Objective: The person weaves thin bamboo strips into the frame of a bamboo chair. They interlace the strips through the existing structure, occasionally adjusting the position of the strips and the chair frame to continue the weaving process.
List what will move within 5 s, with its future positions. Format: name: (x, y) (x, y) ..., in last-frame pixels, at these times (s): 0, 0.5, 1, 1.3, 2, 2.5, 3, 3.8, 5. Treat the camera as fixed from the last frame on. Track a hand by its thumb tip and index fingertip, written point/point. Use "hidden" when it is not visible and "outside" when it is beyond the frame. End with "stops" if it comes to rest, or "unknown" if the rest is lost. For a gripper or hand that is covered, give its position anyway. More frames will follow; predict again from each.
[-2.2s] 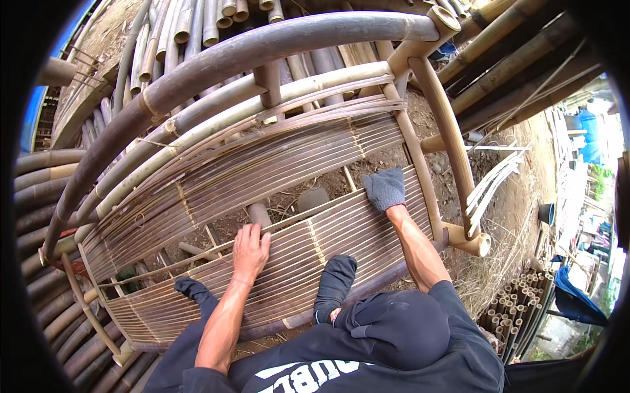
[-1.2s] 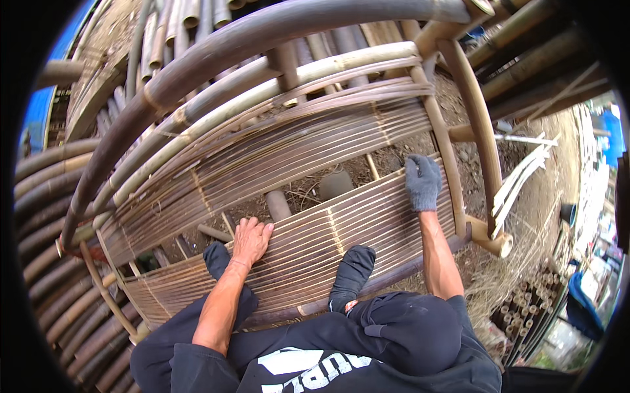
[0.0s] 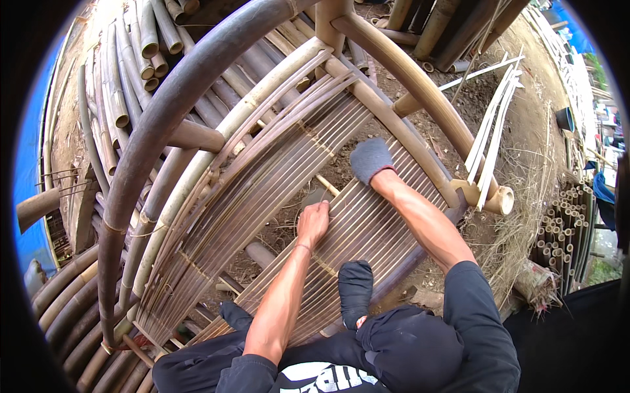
thin copper-colored binding wire: hidden hidden (336, 199) (382, 194) (362, 182) (367, 200) hidden hidden hidden
left hand: (324, 202)/(324, 206) (339, 198)/(339, 200) (335, 203)/(331, 200) (314, 181)/(319, 186) (331, 190)/(327, 196) (331, 199)/(329, 204) (330, 198)/(330, 205) (327, 210)/(318, 203) (250, 303)/(253, 299)
right hand: (356, 158)/(361, 159) (346, 189)/(346, 187) (343, 200)/(343, 193) (422, 196)/(413, 196) (443, 161)/(436, 170) (411, 211)/(407, 224) (369, 217)/(380, 224) (387, 220)/(398, 227) (350, 263)/(357, 248)

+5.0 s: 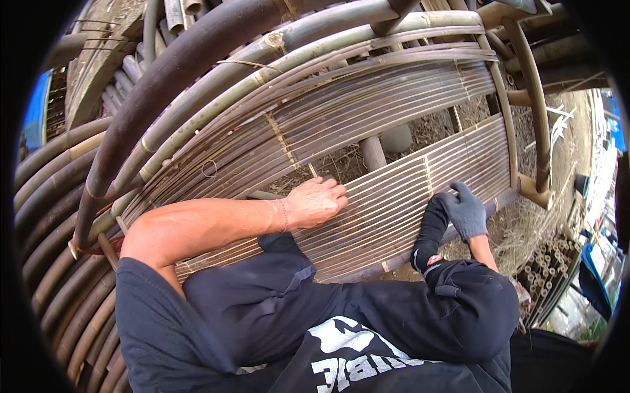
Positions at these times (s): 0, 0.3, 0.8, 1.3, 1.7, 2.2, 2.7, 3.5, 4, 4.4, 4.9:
thin copper-colored binding wire: hidden hidden hidden hidden (325, 185) (348, 204) (332, 182) (330, 188) (339, 201) (326, 201) (438, 200)
left hand: (328, 209)/(332, 205) (335, 215)/(339, 209) (328, 197)/(322, 191) (325, 186)/(324, 174) (319, 192)/(318, 192) (315, 205)/(314, 193) (315, 199)/(323, 184) (329, 219)/(321, 198) (329, 220)/(323, 196) (303, 211)/(309, 186) (350, 208)/(357, 194)
right hand: (450, 195)/(454, 185) (403, 209)/(402, 197) (384, 176)/(385, 178) (345, 186)/(344, 184) (339, 180)/(332, 168) (380, 223)/(383, 224) (374, 167)/(370, 183) (342, 174)/(348, 176) (350, 204)/(359, 210) (345, 205)/(352, 208) (502, 203)/(502, 203)

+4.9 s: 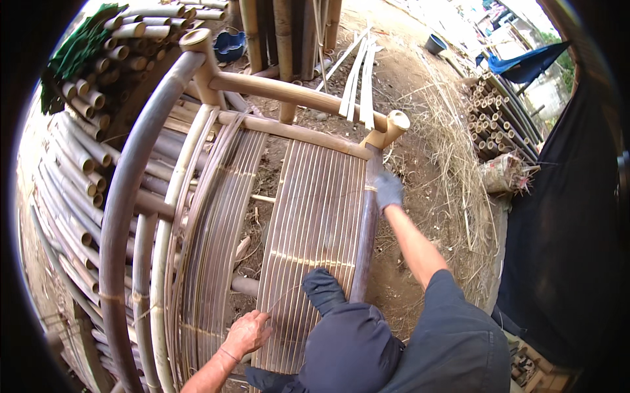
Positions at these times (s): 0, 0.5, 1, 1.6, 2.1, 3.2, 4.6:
thin copper-colored binding wire: (320, 255) (327, 216) (325, 209) (347, 192) (377, 180) (336, 226) (286, 276)
left hand: (270, 330)/(267, 316) (273, 317)/(269, 309) (296, 286)/(293, 275) (328, 229)/(323, 225) (374, 176)/(369, 182) (340, 228)/(332, 234) (263, 260)/(277, 256)
right hand: (376, 178)/(378, 176) (384, 144)/(386, 148) (384, 141)/(389, 149) (382, 177)/(386, 180) (372, 187)/(375, 189) (349, 229)/(335, 228) (295, 304)/(294, 302)

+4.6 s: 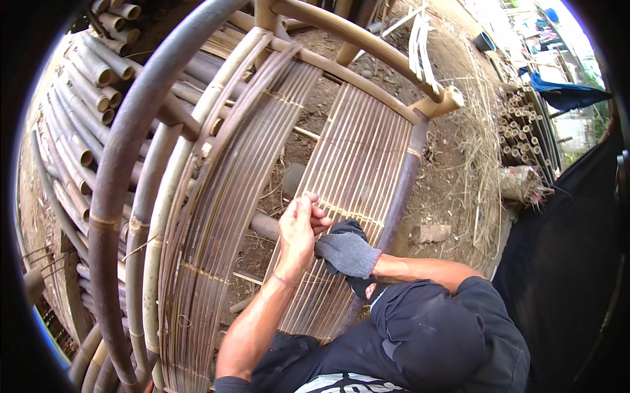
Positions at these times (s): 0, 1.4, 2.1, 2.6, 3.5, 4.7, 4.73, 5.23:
thin copper-colored binding wire: (320, 221) (296, 233) (320, 208) (335, 215) (344, 219) (354, 180) (354, 177) (365, 155)
left hand: (303, 198)/(317, 197) (253, 197)/(259, 192) (316, 216)/(320, 210) (324, 231)/(331, 228) (341, 220)/(344, 227) (231, 208)/(231, 217) (233, 208)/(233, 217) (349, 174)/(350, 176)
right hand: (322, 255)/(318, 253) (335, 231)/(329, 230) (333, 207)/(318, 199) (339, 196)/(321, 191) (348, 212)/(338, 203) (427, 167)/(418, 174) (427, 164)/(416, 168) (408, 156)/(406, 151)

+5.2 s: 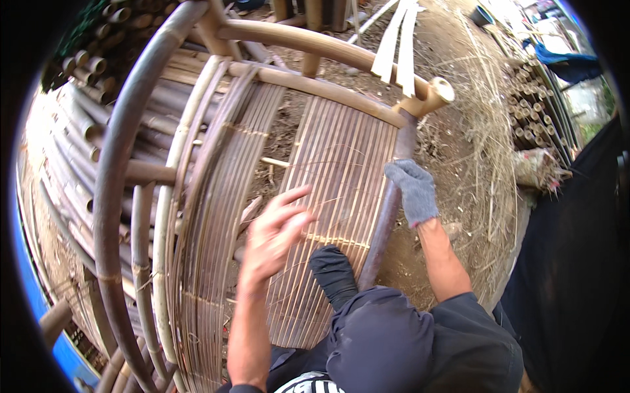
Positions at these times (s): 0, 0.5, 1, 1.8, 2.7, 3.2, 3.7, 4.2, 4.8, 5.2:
thin copper-colored binding wire: (340, 177) (336, 192) (341, 208) (304, 216) (298, 256) (266, 254) (257, 248) (258, 272) (262, 265) (254, 250)
left hand: (303, 218)/(308, 215) (322, 199)/(332, 198) (328, 225)/(337, 220) (288, 232)/(295, 233) (293, 276)/(297, 251) (258, 262)/(261, 250) (252, 255)/(246, 249) (250, 275)/(260, 265) (266, 275)/(268, 262) (248, 259)/(244, 251)
right hand: (389, 172)/(388, 166) (350, 194)/(347, 189) (342, 210)/(341, 203) (358, 252)/(325, 226) (314, 278)/(316, 258) (277, 263)/(255, 232) (271, 255)/(265, 242) (280, 274)/(251, 268) (268, 262)/(252, 253) (267, 255)/(259, 241)

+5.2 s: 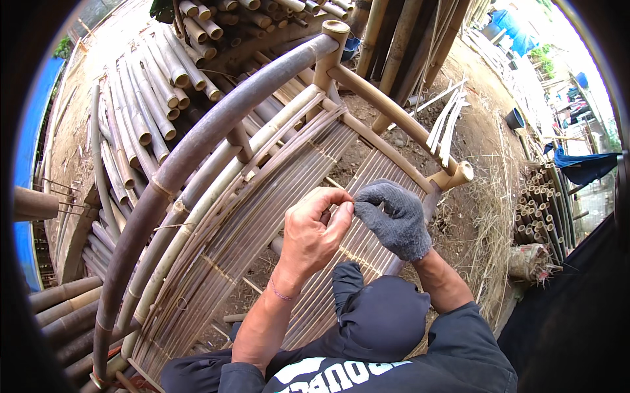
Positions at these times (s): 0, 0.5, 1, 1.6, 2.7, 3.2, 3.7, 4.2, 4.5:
thin copper-colored binding wire: (353, 201) (355, 206) (357, 213) (372, 196) (370, 221) (377, 223) (388, 221) (311, 258) (286, 280)
left hand: (348, 205)/(347, 200) (349, 207)/(350, 206) (348, 211)/(349, 212) (278, 202)/(270, 209) (275, 270)/(269, 267) (312, 262)/(306, 266) (387, 215)/(386, 225) (193, 302)/(189, 307) (177, 356)/(171, 353)
right hand: (359, 208)/(359, 197) (361, 207)/(364, 194) (366, 213)/(367, 201) (528, 203)/(523, 210) (439, 181)/(445, 186) (441, 191)/(442, 197) (365, 271)/(368, 260) (401, 205)/(392, 207) (389, 214)/(378, 218)

